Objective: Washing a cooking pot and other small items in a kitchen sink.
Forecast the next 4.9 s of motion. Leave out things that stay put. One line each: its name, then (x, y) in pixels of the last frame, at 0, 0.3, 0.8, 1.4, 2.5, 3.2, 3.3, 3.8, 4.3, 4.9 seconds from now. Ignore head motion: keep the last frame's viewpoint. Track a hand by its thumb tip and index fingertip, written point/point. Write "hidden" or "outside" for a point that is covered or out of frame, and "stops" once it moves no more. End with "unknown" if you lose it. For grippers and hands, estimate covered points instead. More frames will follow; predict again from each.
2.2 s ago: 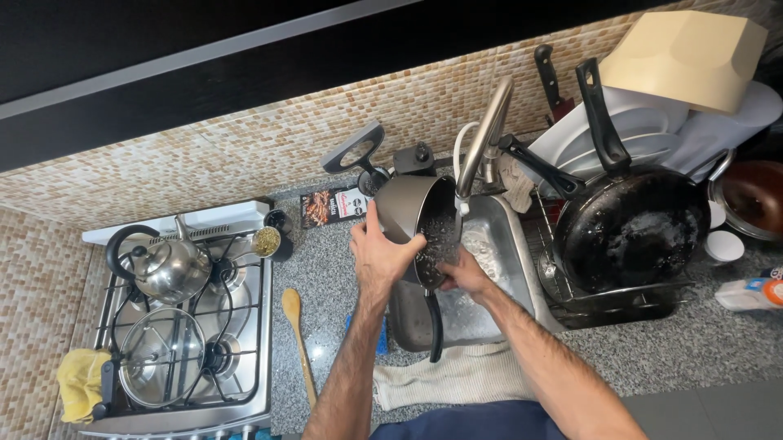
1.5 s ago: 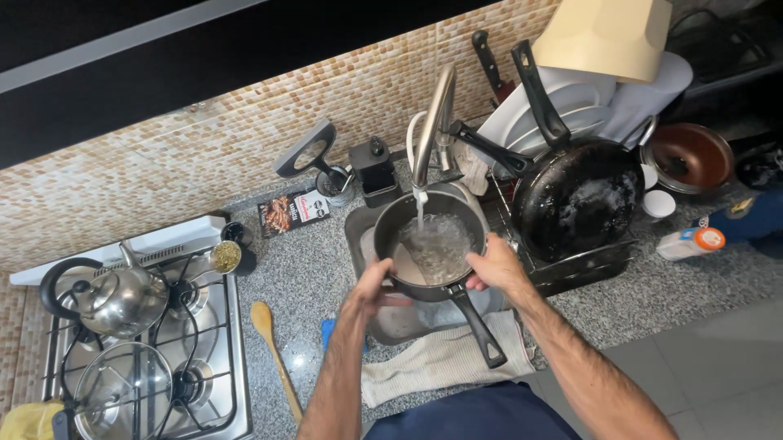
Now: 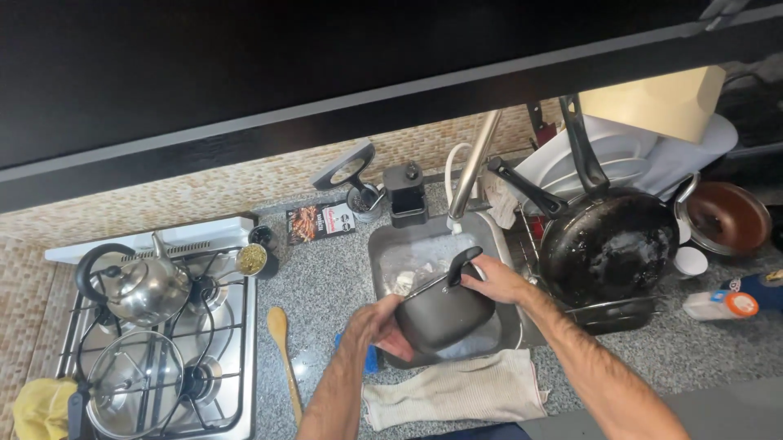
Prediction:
gray metal cooking pot with black handle: (444, 312) (454, 321) (462, 305) (488, 288) (590, 238) (653, 238) (646, 246) (633, 254) (616, 252) (616, 252)
left hand: (399, 299)/(396, 331) (400, 290)/(405, 349) (400, 299)/(405, 295) (426, 302)/(402, 280) (512, 325)/(478, 258) (710, 318)/(616, 267) (709, 320)/(616, 273) (699, 325)/(586, 287) (519, 338)/(492, 318) (333, 409)/(320, 404)
right hand: (463, 282)/(456, 270) (471, 283)/(478, 287) (515, 272)/(495, 277) (562, 283)/(507, 283) (679, 242)/(633, 208) outside/(701, 163) (771, 230)/(693, 174) (753, 218)/(700, 176) (677, 267)/(728, 265) (422, 390)/(418, 353)

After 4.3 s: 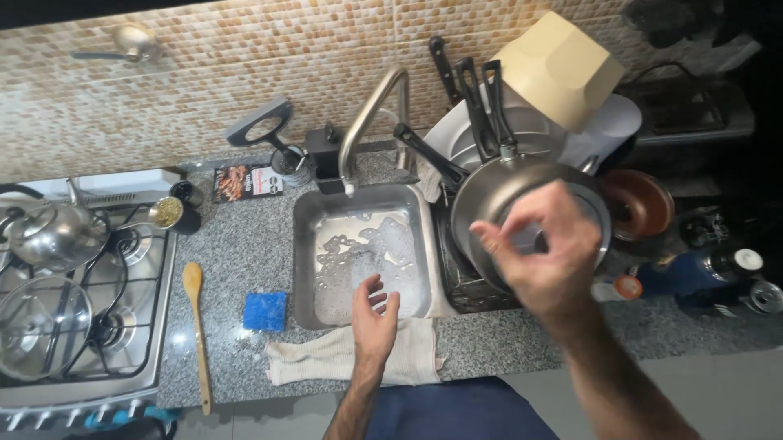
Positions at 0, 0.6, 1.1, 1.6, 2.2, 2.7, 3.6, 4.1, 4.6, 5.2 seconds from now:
blue sponge: (266, 310) (266, 310) (289, 259) (335, 158) (341, 164) stops
wooden spoon: (198, 332) (198, 332) (191, 319) (176, 318) (163, 314) (184, 317) (171, 310) stops
mate cup filled with herbs: (171, 215) (171, 215) (171, 215) (171, 215) (171, 215) (170, 212) (137, 218) stops
small dark metal cup: (186, 193) (186, 193) (186, 193) (186, 193) (186, 193) (186, 193) (186, 193) (177, 192) (278, 239) (358, 225)
left hand: (396, 295)/(379, 276) (224, 350)/(214, 346) (188, 348)/(174, 351) (156, 361)/(137, 358) (144, 349)/(132, 351) (178, 356)/(165, 356) (196, 365)/(188, 365) (198, 364)/(188, 367) (204, 329)/(187, 323) (360, 239)/(346, 206)
right hand: (476, 225)/(510, 224) (310, 338)/(314, 305) (269, 275)/(290, 247) (313, 163)/(342, 155) (253, 204)/(260, 186) (141, 234)/(158, 194) (124, 238)/(133, 200) (155, 217)/(143, 182) (242, 251)/(256, 219) (387, 187)/(389, 154)

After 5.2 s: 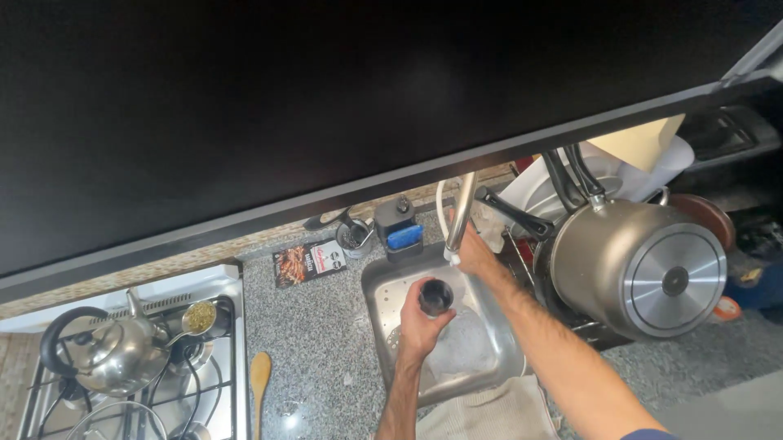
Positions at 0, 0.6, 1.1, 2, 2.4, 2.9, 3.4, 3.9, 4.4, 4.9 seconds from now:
blue sponge: (405, 237) (405, 237) (405, 237) (405, 237) (405, 237) (400, 242) (449, 296) (429, 338) (438, 326) (447, 324)
small dark metal cup: (434, 296) (440, 272) (439, 273) (436, 290) (438, 287) (409, 330) (402, 331) (412, 336) (421, 331) (424, 328)
left hand: (454, 313)/(432, 282) (461, 285)/(441, 254) (461, 287)/(435, 258) (420, 279)/(437, 272) (420, 272)/(438, 280) (406, 322)/(395, 316) (393, 323)/(392, 318) (398, 324)/(403, 324) (407, 312)/(422, 324) (413, 313)/(430, 326)
right hand: (454, 253)/(449, 221) (445, 232)/(443, 218) (458, 245)/(441, 225) (442, 282)/(447, 277) (443, 286)/(441, 277) (412, 253)/(409, 228) (449, 287)/(459, 277) (428, 335)/(427, 319) (443, 344)/(433, 333) (435, 331)/(447, 308)

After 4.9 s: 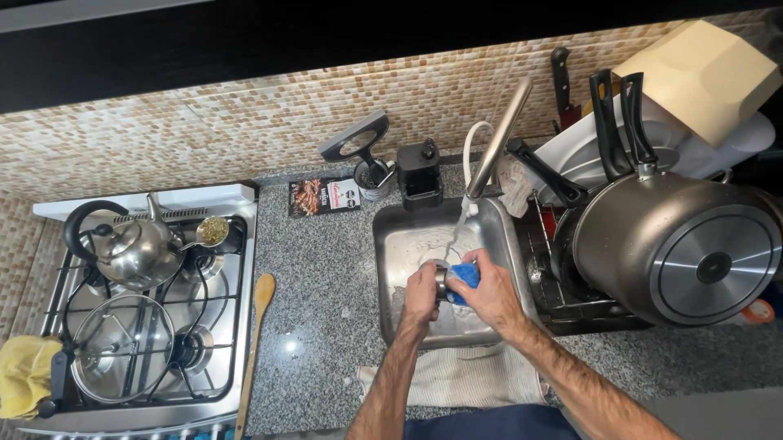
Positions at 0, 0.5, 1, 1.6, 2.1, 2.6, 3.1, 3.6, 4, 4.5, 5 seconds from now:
blue sponge: (462, 280) (453, 284) hidden hidden hidden hidden hidden (444, 275) (429, 284) (413, 190) (425, 180)
small dark metal cup: (438, 280) (446, 282) (453, 277) (453, 281) (452, 286) (452, 280) (452, 283) (434, 268) (386, 277) (384, 293) (398, 272)
left hand: (430, 261)/(445, 277) (434, 259)/(444, 280) (442, 261)/(444, 265) (437, 256)/(442, 271) (443, 273)/(450, 266) (432, 253)/(440, 262) (452, 272)/(452, 262) (422, 247)/(433, 251) (364, 263)/(384, 262) (361, 276)/(383, 281) (375, 256)/(396, 261)
right hand: (449, 282)/(466, 263) (464, 287)/(450, 276) (453, 281)/(452, 288) (465, 285)/(471, 286) (448, 289)/(452, 301) (453, 287)/(450, 286) (448, 284)/(452, 294) (444, 267)/(446, 286) (430, 270)/(422, 282) (429, 201)/(413, 203) (445, 199)/(448, 193)

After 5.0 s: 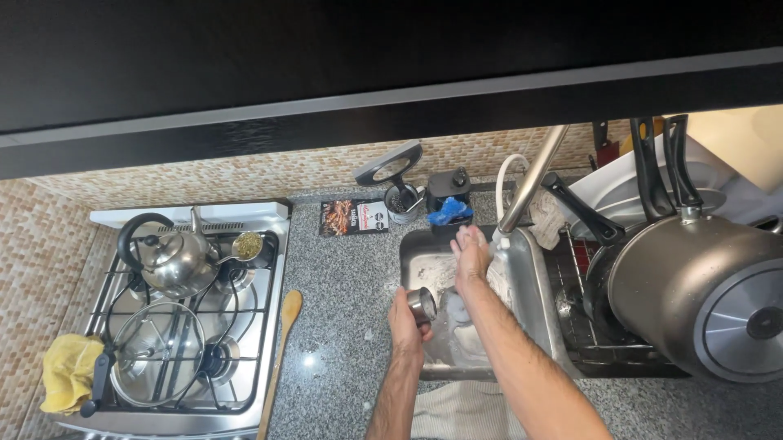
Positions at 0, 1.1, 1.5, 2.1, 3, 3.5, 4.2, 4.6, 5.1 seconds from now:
small dark metal cup: (421, 306) (468, 274) (476, 271) (471, 276) (470, 287) (505, 282) (562, 261) (560, 265) (556, 272)
left hand: (398, 288)/(419, 294) (453, 300)/(455, 300) (438, 348)/(437, 344) (441, 364)/(436, 363) (442, 364)/(435, 365) (446, 362)/(440, 365) (446, 360)/(440, 365) (454, 364)/(445, 364) (450, 359)/(443, 360)
right hand: (469, 232)/(471, 225) (464, 292)/(464, 262) (474, 286)/(475, 258) (470, 292)/(469, 264) (471, 280)/(469, 282) (489, 285)/(511, 273) (549, 254)/(571, 270) (537, 247)/(557, 256) (554, 248)/(574, 256)

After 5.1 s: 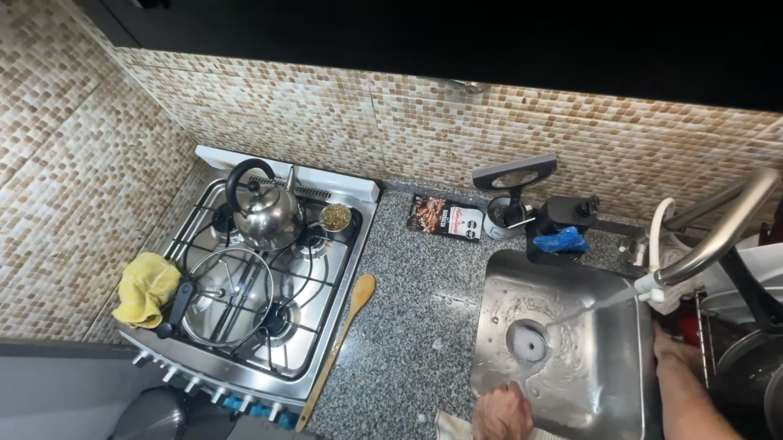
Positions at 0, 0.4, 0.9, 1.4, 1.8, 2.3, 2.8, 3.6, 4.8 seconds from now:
wooden spoon: (335, 347) (335, 347) (343, 335) (481, 355) (559, 354) (629, 305) (613, 306) (594, 310) hidden
left hand: (522, 392)/(514, 390) (500, 386)/(501, 377) (338, 353)/(331, 352) (450, 383)/(449, 375) (486, 341)/(484, 346) (580, 310)/(582, 306) (580, 318)/(581, 313) (573, 322)/(570, 323) (519, 377)/(520, 377)
right hand: (663, 312)/(684, 328) (567, 384)/(571, 379) (555, 427)/(557, 424) (465, 350)/(458, 351) (566, 350)/(550, 342) (607, 310)/(603, 303) (607, 306)/(609, 304) (623, 293)/(626, 281) outside

